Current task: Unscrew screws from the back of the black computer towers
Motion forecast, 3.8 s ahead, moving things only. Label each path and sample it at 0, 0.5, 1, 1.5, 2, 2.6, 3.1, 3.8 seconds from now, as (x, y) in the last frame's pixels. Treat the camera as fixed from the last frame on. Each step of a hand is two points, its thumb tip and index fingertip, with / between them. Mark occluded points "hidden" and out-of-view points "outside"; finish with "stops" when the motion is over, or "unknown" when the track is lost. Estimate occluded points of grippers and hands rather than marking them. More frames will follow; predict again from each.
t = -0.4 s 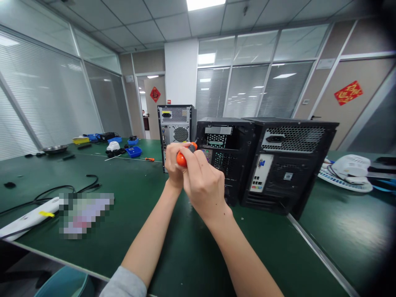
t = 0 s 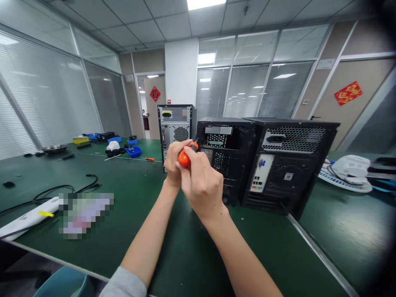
left hand: (189, 152)/(189, 143) (200, 155)/(192, 145) (202, 154)/(194, 145) (202, 154)/(194, 145) (195, 151)/(194, 144) stops
right hand: (184, 161)/(186, 150) (180, 163)/(187, 151) (181, 161)/(190, 154) (181, 161)/(188, 154) (180, 162)/(189, 151) (180, 160)/(190, 152) (195, 166)/(186, 151) (190, 161)/(188, 149)

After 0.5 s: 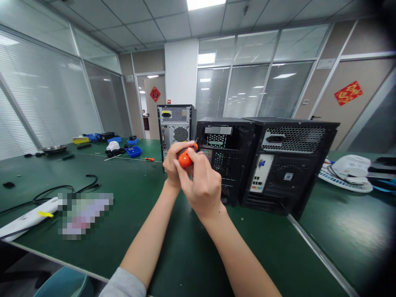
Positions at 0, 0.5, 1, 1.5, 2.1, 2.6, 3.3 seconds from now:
right hand: (179, 163)/(185, 151) (180, 161)/(188, 154) (180, 161)/(187, 154) (179, 162)/(187, 151) (179, 161)/(188, 152) (194, 166)/(184, 151) (189, 161)/(187, 150)

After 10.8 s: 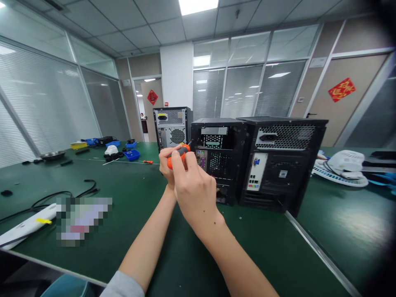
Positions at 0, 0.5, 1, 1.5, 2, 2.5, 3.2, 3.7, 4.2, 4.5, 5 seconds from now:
orange and black screwdriver: (181, 153) (182, 153) (182, 155) (188, 159) (221, 192) (240, 209) (243, 219) (244, 219) (246, 214) (245, 211) (238, 211)
small metal screw: hidden hidden hidden hidden hidden hidden hidden hidden hidden (206, 192) (197, 184)
right hand: (185, 165)/(176, 156) (186, 166)/(174, 157) (174, 165)/(182, 153) (189, 167)/(186, 155) (216, 193)/(220, 190) (243, 209)/(241, 208) (249, 219)/(246, 222) (249, 218)/(246, 221) (253, 215)/(248, 216) (252, 214)/(246, 210) (247, 221)/(242, 212)

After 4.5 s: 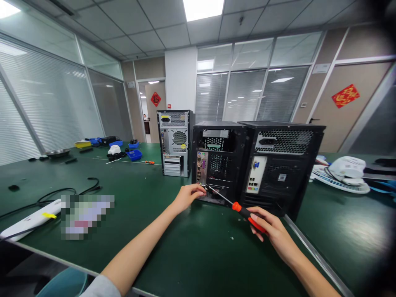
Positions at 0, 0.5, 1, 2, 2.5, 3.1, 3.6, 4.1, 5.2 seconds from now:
orange and black screwdriver: (243, 211) (236, 211) (233, 213) (232, 218) (227, 221) (203, 224) (195, 225) (193, 224) (190, 223)
small metal screw: (205, 192) (197, 184) (194, 184) (198, 189) (198, 188) (193, 193) hidden hidden hidden
left hand: (203, 194)/(206, 193) (195, 184)/(196, 183) (193, 184)/(192, 183) (199, 189)/(196, 188) (199, 188)/(197, 186) (189, 189)/(189, 192) (197, 199)/(197, 208) (199, 206)/(196, 213) (199, 208)/(195, 216)
right hand: (250, 214)/(244, 210) (244, 221)/(240, 212) (242, 226)/(239, 211) (236, 226)/(234, 216) (227, 227)/(230, 231) (199, 223)/(201, 234) (190, 223)/(192, 233) (189, 221)/(190, 231) (190, 221)/(188, 223)

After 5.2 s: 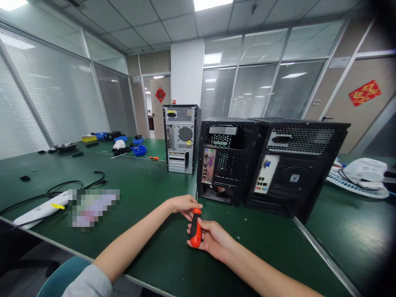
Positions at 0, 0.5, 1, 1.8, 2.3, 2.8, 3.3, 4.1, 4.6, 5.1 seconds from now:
left hand: (205, 206)/(201, 214) (200, 210)/(205, 213) (200, 208)/(205, 211) (200, 207)/(202, 210) (201, 207)/(201, 211) (202, 205)/(200, 210) (203, 205)/(196, 210) (196, 209)/(203, 208) stops
right hand: (196, 218)/(194, 221) (199, 218)/(197, 220) (196, 218)/(198, 230) (193, 225)/(193, 227) (191, 226)/(194, 231) (191, 227)/(193, 229) (192, 227)/(189, 227) (194, 230)/(189, 224) (194, 226)/(192, 229) (193, 239)/(190, 225)

